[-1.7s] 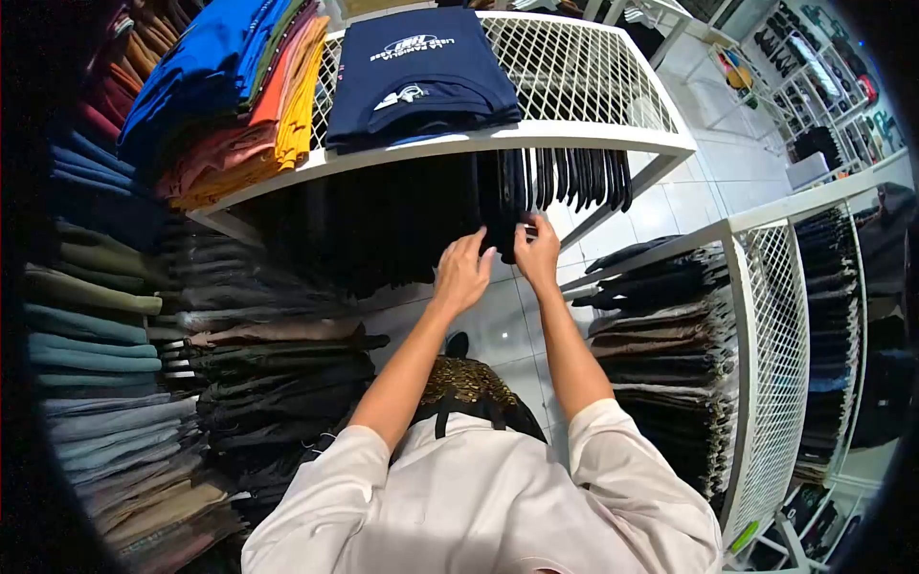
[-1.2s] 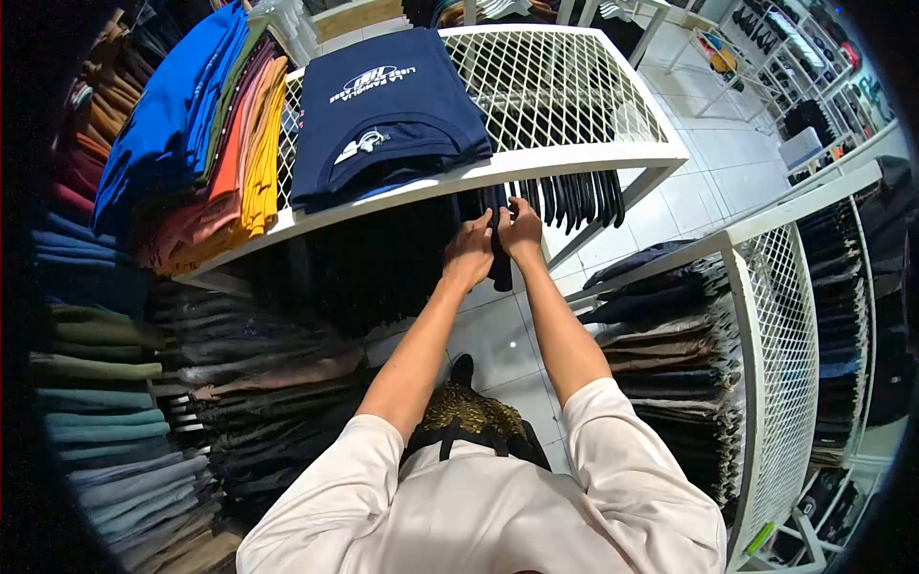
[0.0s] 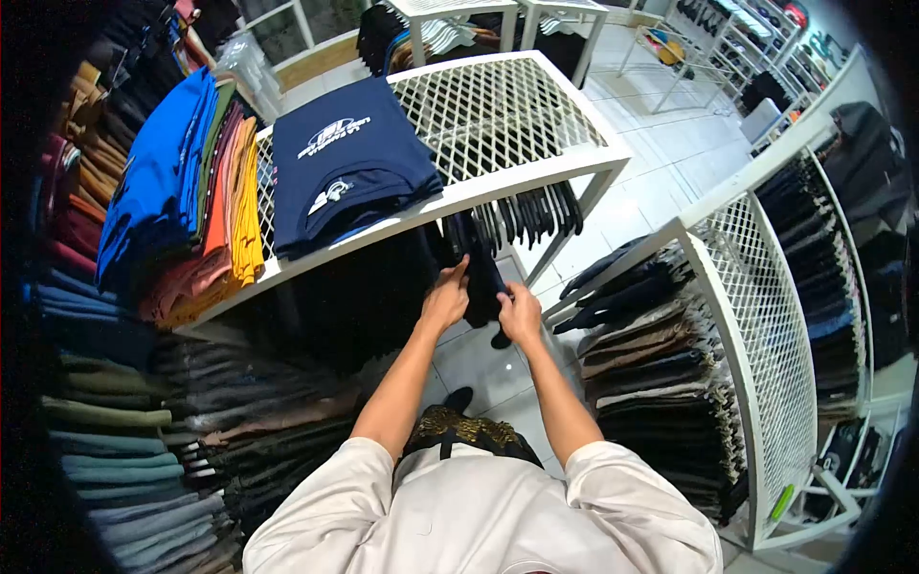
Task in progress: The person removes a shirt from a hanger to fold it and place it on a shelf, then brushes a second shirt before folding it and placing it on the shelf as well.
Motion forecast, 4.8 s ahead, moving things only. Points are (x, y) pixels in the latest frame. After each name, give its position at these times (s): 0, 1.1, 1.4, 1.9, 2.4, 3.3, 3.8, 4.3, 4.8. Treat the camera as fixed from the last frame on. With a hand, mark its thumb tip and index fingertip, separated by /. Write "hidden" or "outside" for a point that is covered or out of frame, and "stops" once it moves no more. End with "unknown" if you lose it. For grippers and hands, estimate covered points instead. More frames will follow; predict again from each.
navy T-shirt on a black hanger: (484, 280) (678, 473) (731, 504) (765, 505) (761, 507) (690, 535) (673, 560) (683, 558) (689, 565)
lime green clothes brush: (781, 504) (781, 504) (781, 504) (784, 496) (776, 527) outside outside stops
left hand: (466, 277)/(466, 255) (703, 456)/(720, 446) (766, 496)/(774, 471) (788, 492)/(787, 472) (791, 488)/(784, 468) (734, 508)/(719, 482) (724, 536)/(717, 505) (728, 539)/(726, 503) (724, 549)/(719, 528)
right hand: (500, 294)/(504, 284) (698, 517)/(705, 513) (743, 532)/(751, 529) (781, 494)/(795, 490) (770, 524)/(788, 530) (700, 572)/outside outside stops

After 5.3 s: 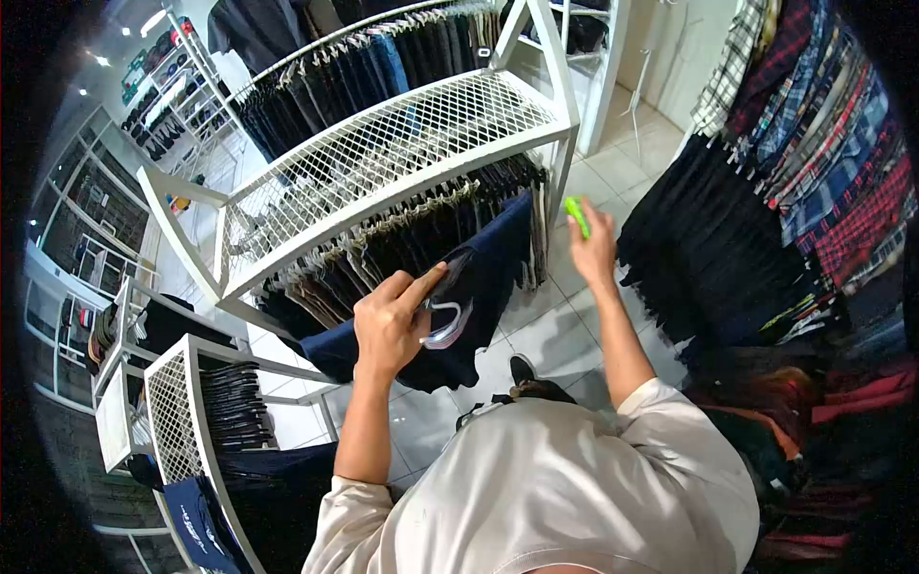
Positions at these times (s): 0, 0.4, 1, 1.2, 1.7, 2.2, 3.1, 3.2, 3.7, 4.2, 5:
navy T-shirt on a black hanger: (448, 309) (444, 296) (450, 290) (444, 293) (456, 299) (477, 307) (516, 268) (510, 265) (458, 275) (465, 279) (475, 283)
lime green clothes brush: (577, 217) (517, 221) (573, 198) (558, 203) (564, 205) (594, 237) (580, 246) (579, 229) (614, 212) (620, 214) (577, 213)
left hand: (422, 304)/(442, 265) (426, 304)/(456, 271) (431, 305)/(457, 276) (433, 306)/(457, 276) (443, 305)/(468, 277) (475, 293)/(485, 269) (490, 209)/(484, 191) (476, 201)/(463, 199) (413, 216)/(407, 233) (403, 216)/(400, 221) (439, 221)/(419, 218)
right hand: (569, 220)/(584, 196) (513, 241)/(518, 196) (568, 206)/(577, 176) (551, 218)/(561, 181) (556, 216)/(564, 180) (595, 240)/(587, 216) (566, 259)/(592, 224) (559, 244)/(597, 203) (592, 214)/(633, 199) (596, 215)/(635, 201) (556, 223)/(595, 196)

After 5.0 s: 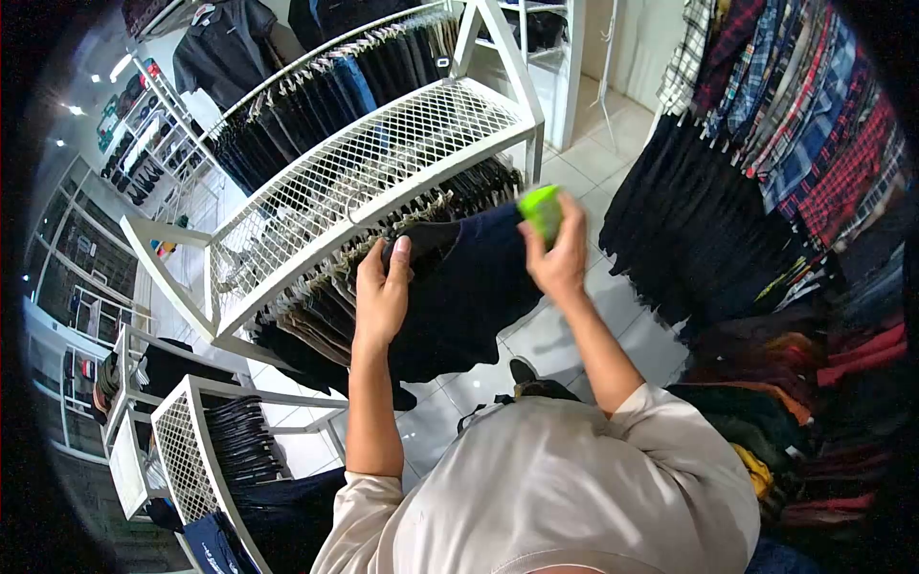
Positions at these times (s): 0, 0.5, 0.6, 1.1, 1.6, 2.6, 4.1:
navy T-shirt on a black hanger: (452, 294) (448, 295) (441, 293) (441, 305) (422, 315) (416, 283) (458, 179)
lime green clothes brush: (541, 212) (531, 217) (577, 209) (558, 205) (542, 202) (524, 173) (532, 110)
left hand: (408, 238)/(392, 237) (397, 242)/(397, 260) (391, 254)/(374, 251) (406, 285)/(405, 266) (396, 313)/(415, 277) (398, 287)/(412, 263) (413, 182)/(422, 153)
right hand: (526, 224)/(561, 192) (515, 232)/(550, 195) (560, 215)/(595, 195) (549, 213)/(577, 187) (537, 207)/(554, 176) (524, 179)/(532, 151) (529, 119)/(534, 100)

